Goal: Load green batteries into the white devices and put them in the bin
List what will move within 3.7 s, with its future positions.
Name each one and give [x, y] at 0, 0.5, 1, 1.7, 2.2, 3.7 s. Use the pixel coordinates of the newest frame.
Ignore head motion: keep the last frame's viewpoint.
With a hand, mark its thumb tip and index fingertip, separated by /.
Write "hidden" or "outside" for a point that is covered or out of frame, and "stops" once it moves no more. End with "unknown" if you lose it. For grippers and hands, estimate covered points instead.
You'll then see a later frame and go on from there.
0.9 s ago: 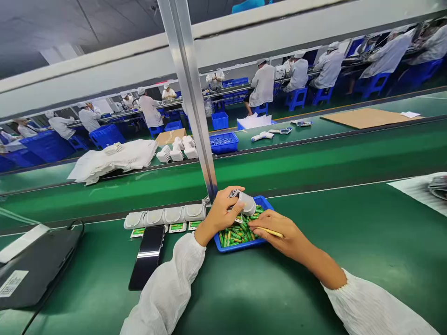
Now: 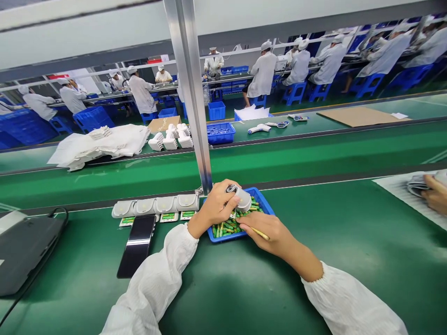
left hand: [239, 196]/[240, 205] [233, 192]/[239, 204] [234, 194]/[242, 205] [240, 199]/[240, 209] [237, 198]/[241, 206] [233, 189]/[240, 199]

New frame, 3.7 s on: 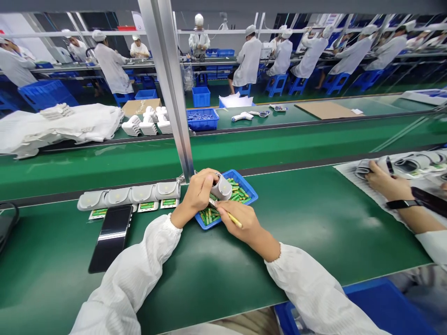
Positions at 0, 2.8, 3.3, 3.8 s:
white plastic device: [221, 189] outside outside outside
left hand: [212, 176]/[220, 186] [296, 289]/[310, 297] [295, 290]/[307, 298] [294, 292]/[306, 297]
right hand: [220, 210]/[212, 209] outside outside outside

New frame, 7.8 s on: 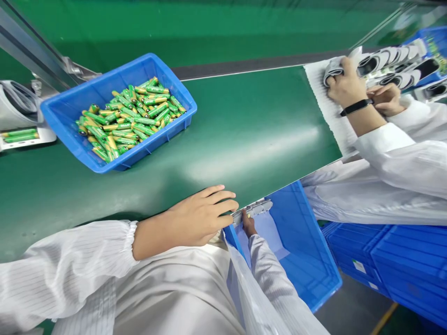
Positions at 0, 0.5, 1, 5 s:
left hand: [218, 224]/[226, 223] [218, 221]/[226, 222] [219, 220]/[228, 220] [214, 223]/[222, 214]

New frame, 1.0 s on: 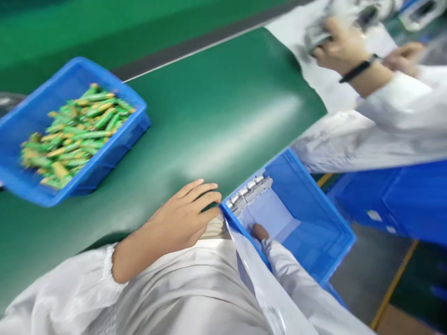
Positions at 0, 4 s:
left hand: [205, 216]/[215, 214] [199, 221]/[205, 210]

